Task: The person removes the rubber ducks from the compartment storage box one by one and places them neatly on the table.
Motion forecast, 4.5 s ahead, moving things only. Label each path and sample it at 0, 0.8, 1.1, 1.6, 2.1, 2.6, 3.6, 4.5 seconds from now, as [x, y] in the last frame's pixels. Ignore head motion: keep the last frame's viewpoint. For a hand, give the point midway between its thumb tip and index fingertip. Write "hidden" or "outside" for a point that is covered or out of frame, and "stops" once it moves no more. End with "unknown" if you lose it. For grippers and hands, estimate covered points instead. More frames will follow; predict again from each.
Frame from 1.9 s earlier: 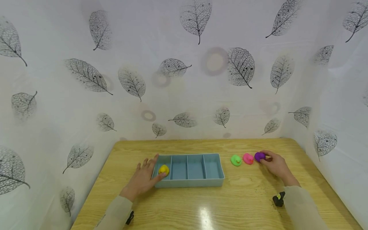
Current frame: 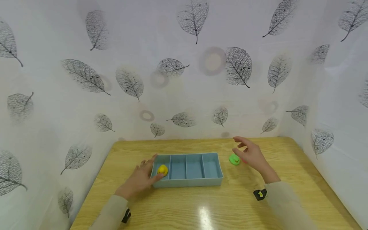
right hand: [233, 144] [194, 152] [183, 157] [173, 161] [169, 163] [164, 166] [160, 169] [160, 170]

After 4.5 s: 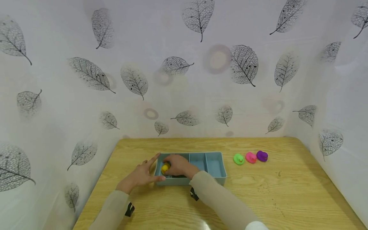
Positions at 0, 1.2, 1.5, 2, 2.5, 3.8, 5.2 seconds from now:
yellow rubber duck: [165, 169] [165, 165] [168, 160] [174, 155] [183, 152] [207, 148] [234, 146]
right hand: [163, 168] [164, 165] [167, 162] [173, 158] [180, 155] [204, 148] [234, 146]

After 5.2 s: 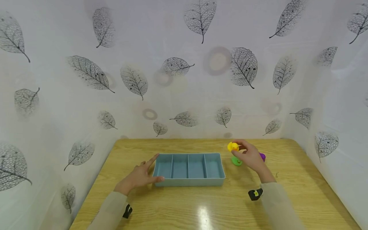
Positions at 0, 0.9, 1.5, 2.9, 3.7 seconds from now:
yellow rubber duck: [233, 147] [254, 148] [265, 150] [271, 156] [271, 157]
right hand: [232, 147] [254, 148] [265, 149] [272, 156] [272, 157]

